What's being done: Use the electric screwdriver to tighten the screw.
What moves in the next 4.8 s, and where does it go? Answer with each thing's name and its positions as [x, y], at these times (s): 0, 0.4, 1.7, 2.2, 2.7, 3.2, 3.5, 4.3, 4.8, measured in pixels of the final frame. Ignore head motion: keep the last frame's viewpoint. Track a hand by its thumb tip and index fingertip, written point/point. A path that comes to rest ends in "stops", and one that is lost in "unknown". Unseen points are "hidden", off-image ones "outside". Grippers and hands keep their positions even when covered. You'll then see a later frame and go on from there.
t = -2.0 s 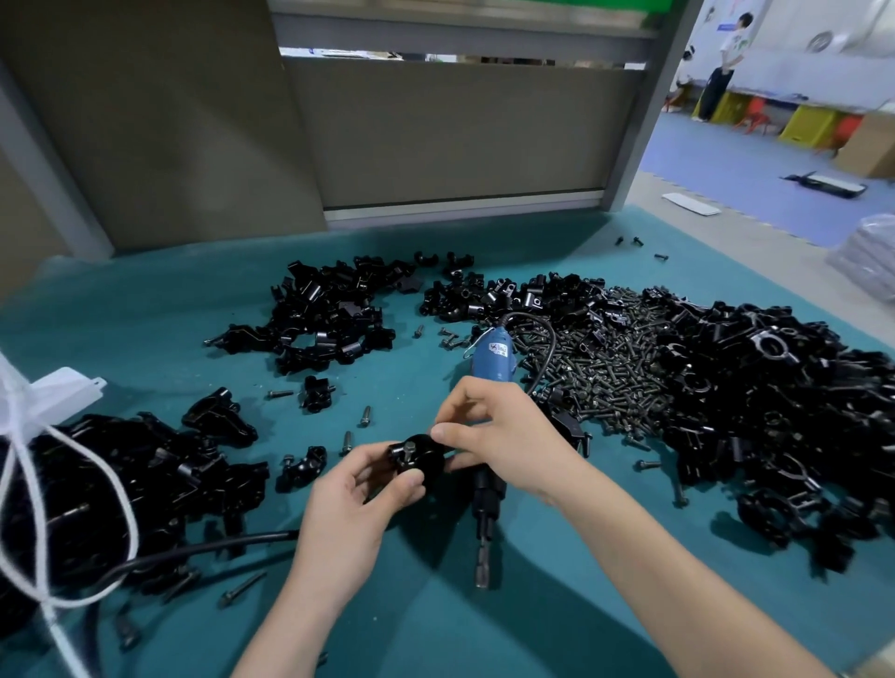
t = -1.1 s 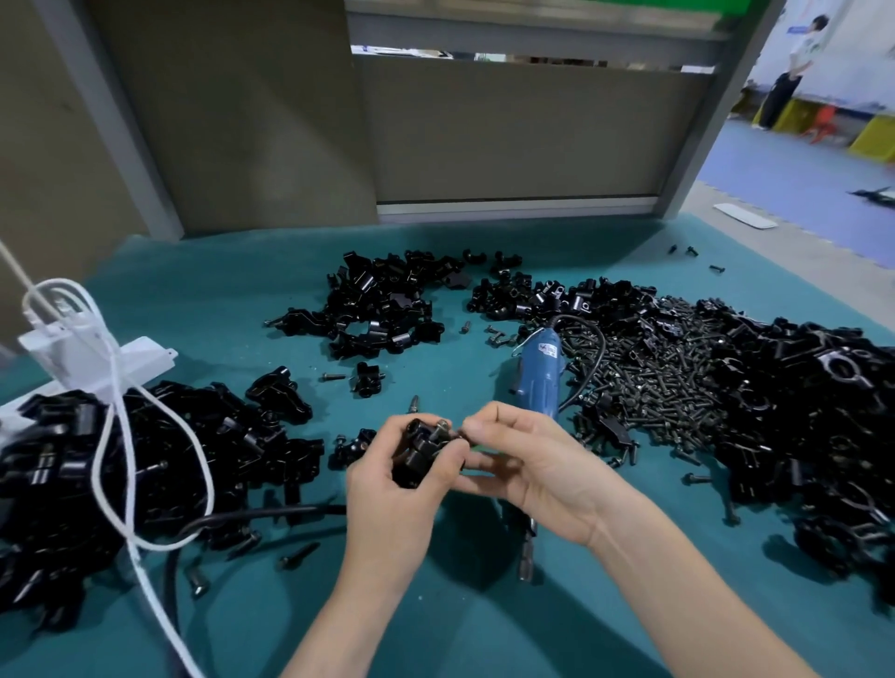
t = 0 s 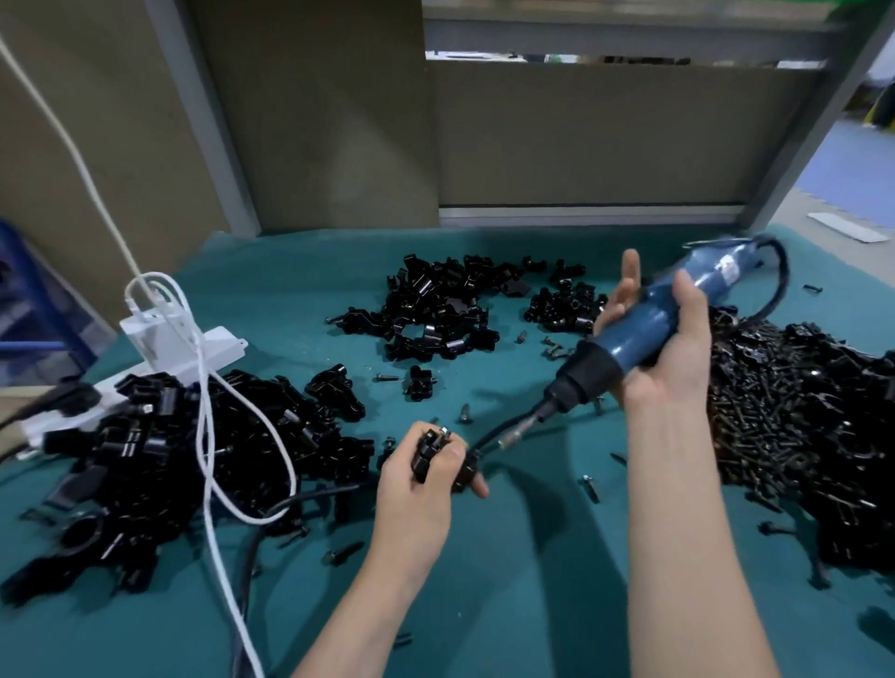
blue electric screwdriver: [629, 340] [624, 338] [605, 343] [598, 339] [591, 339] [582, 341] [577, 342] [649, 343] [615, 343]
left hand: [460, 446]/[470, 460] [465, 452]/[468, 466] [494, 465]/[473, 478] [491, 463]/[466, 479] [492, 465]/[466, 480] [490, 468]/[466, 479] [489, 470]/[467, 482] [473, 432]/[477, 462] [474, 432]/[472, 471]
right hand: [660, 271]/[635, 265] [631, 275]/[639, 267] [616, 278]/[622, 277] [607, 274]/[616, 272] [600, 277]/[605, 272] [588, 280]/[594, 274] [582, 281]/[588, 275] [672, 279]/[673, 267] [629, 278]/[626, 268]

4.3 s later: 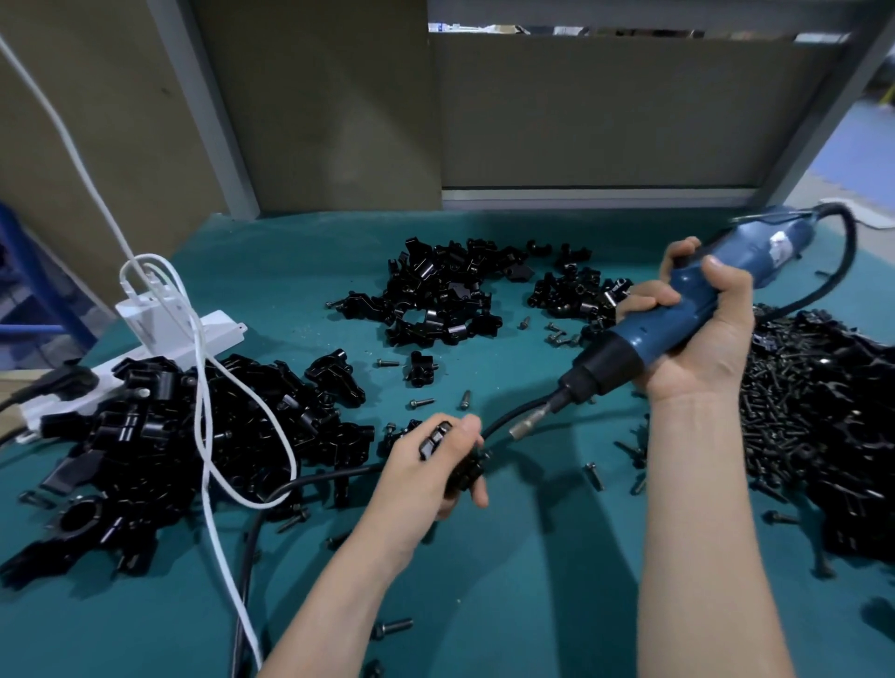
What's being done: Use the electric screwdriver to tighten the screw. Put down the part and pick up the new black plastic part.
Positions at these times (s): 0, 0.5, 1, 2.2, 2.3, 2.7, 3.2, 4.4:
blue electric screwdriver: [657, 328] [622, 328] [619, 331] [595, 329] [593, 329] [586, 329] [624, 338] [547, 461]
black plastic clamp assembly: [453, 456] [454, 458] [457, 462] [449, 466] [449, 468] [444, 466] [451, 469] [136, 390]
left hand: [475, 418]/[479, 449] [476, 419]/[474, 457] [477, 424]/[481, 451] [463, 421]/[462, 460] [459, 421]/[460, 460] [444, 412]/[449, 459] [470, 419]/[476, 460] [120, 418]/[113, 360]
right hand: [684, 262]/[686, 250] [639, 261]/[636, 250] [632, 268]/[631, 257] [608, 266]/[607, 252] [606, 264]/[604, 253] [596, 266]/[596, 254] [670, 289]/[648, 256] [543, 385]/[558, 384]

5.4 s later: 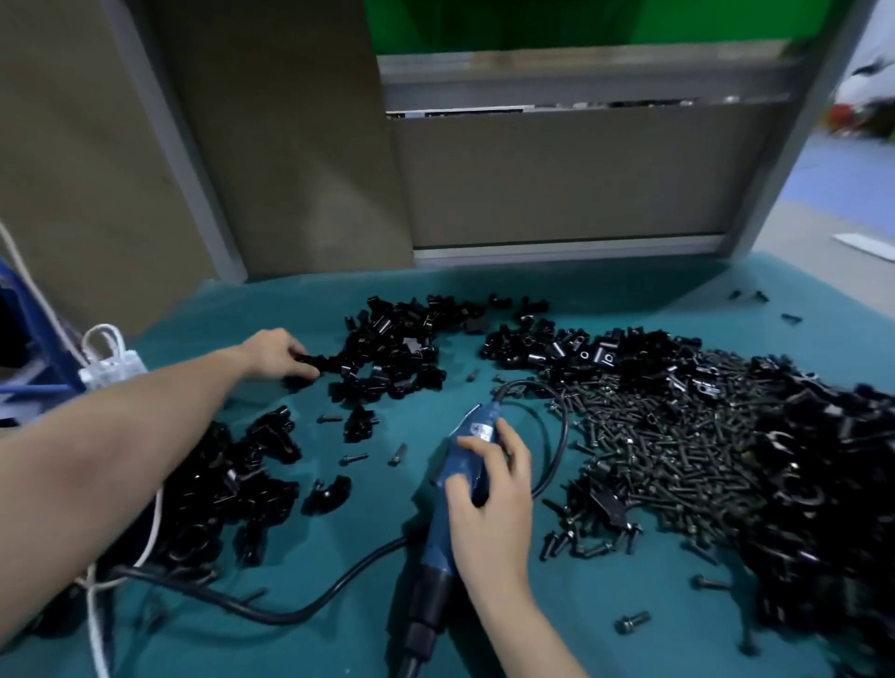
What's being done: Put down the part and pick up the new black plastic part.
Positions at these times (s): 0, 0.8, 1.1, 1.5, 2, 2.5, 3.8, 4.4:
black plastic clamp half: [308, 366] [348, 398] [369, 414] [405, 442] [383, 487] [376, 493] [393, 490] [396, 494]
black plastic clamp half: hidden hidden [528, 329] [437, 456] [415, 473] [397, 482] [408, 479] [390, 483]
left hand: [319, 372]/[304, 373] [529, 358]/[553, 343] [538, 312]/[532, 315] [438, 429]/[447, 442] [376, 471]/[411, 468] [363, 474]/[386, 457] [391, 506]/[391, 459] [379, 514]/[377, 479]
right hand: [453, 473]/[446, 445] [447, 471]/[444, 444] [450, 466]/[448, 442] [433, 464]/[443, 432] [420, 492]/[413, 449] [412, 488]/[392, 451] [394, 488]/[389, 433] [382, 508]/[380, 469]

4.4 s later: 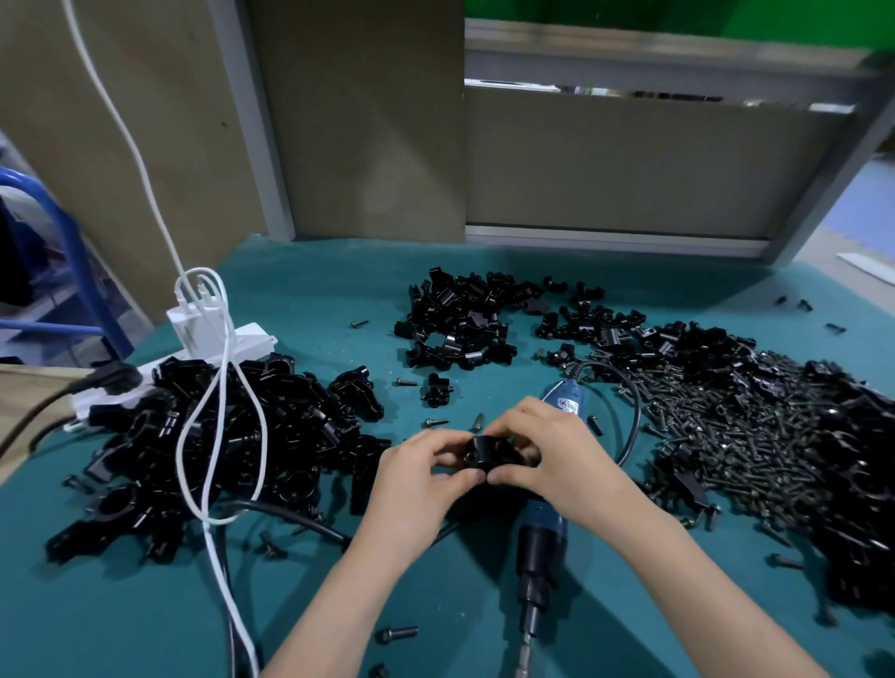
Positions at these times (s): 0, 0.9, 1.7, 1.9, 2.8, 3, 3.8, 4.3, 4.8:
black plastic clamp half: [485, 459] [491, 459] [491, 459] [493, 459] [493, 458] [493, 458] [497, 460] [500, 463] [504, 466]
dark metal screw: hidden hidden hidden hidden hidden [650, 423] [543, 405] [468, 457] [474, 460]
right hand: [484, 470]/[479, 433] [495, 469]/[481, 430] [670, 377]/[665, 378] [677, 431]/[670, 428] [672, 429]/[658, 423] [653, 430]/[647, 426] [547, 416]/[543, 402] [479, 452]/[480, 447] [477, 441]/[478, 434]

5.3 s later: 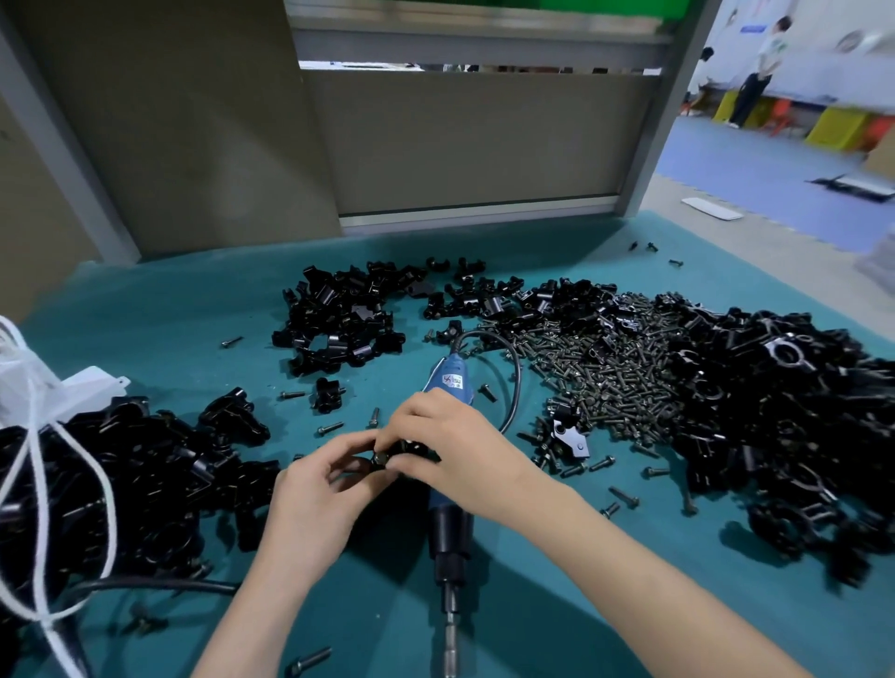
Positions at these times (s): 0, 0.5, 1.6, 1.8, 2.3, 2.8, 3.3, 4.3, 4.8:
black plastic clamp half: [403, 459] [392, 448] [395, 448] [394, 448] [386, 446] [387, 448] [387, 443] [389, 442] [382, 431]
black plastic clamp half: [406, 449] [391, 439] [394, 438] [392, 439] [384, 437] [385, 437] [390, 424] [389, 433] [383, 418]
dark metal screw: [379, 459] [374, 446] [377, 448] [377, 447] [369, 443] [377, 440] [384, 423] [372, 439] [364, 424]
dark metal screw: hidden hidden [412, 397] [401, 414] [398, 426] [396, 428] hidden hidden hidden
left hand: [396, 477]/[393, 442] [387, 469]/[381, 436] [391, 467]/[383, 436] [389, 466]/[381, 435] [383, 465]/[376, 436] [387, 465]/[378, 423] [387, 462]/[379, 429] [385, 459]/[378, 428] [386, 435]/[372, 402]
right hand: [387, 453]/[377, 439] [453, 375]/[430, 365] [416, 408]/[409, 393] [402, 420]/[401, 410] [392, 418]/[399, 419] [395, 422]/[389, 420] [399, 401]/[388, 403] [383, 416]/[391, 416] [374, 392]/[370, 418]

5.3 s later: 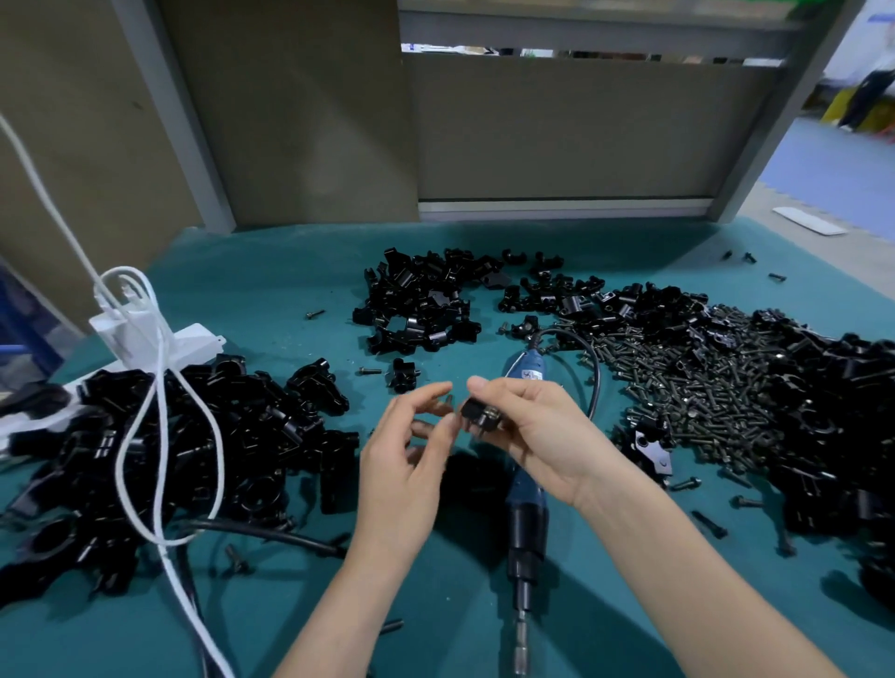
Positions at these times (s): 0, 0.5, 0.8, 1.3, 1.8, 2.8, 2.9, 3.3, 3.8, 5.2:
black plastic clamp half: [472, 455] [473, 487] [469, 459] [473, 452] [491, 454] [494, 448] [494, 447] [451, 423] [442, 427] [456, 434]
black plastic clamp half: [481, 414] [539, 411] [551, 407] [517, 429] [502, 438] [500, 436] [498, 434] [452, 411] [443, 417] [458, 423]
left hand: [456, 409]/[460, 383] [495, 498]/[506, 464] [461, 450]/[462, 439] [480, 465]/[481, 441] [504, 474]/[493, 446] [508, 463]/[495, 431] [506, 464]/[495, 430] [459, 432]/[447, 408] [446, 435]/[434, 413] [454, 453]/[453, 423]
right hand: [467, 383]/[464, 409] [532, 377]/[515, 392] [549, 376]/[529, 388] [510, 388]/[513, 414] [499, 396]/[504, 417] [498, 397]/[502, 422] [497, 398]/[502, 416] [441, 382]/[452, 389] [463, 410]/[446, 401] [470, 416]/[454, 418]

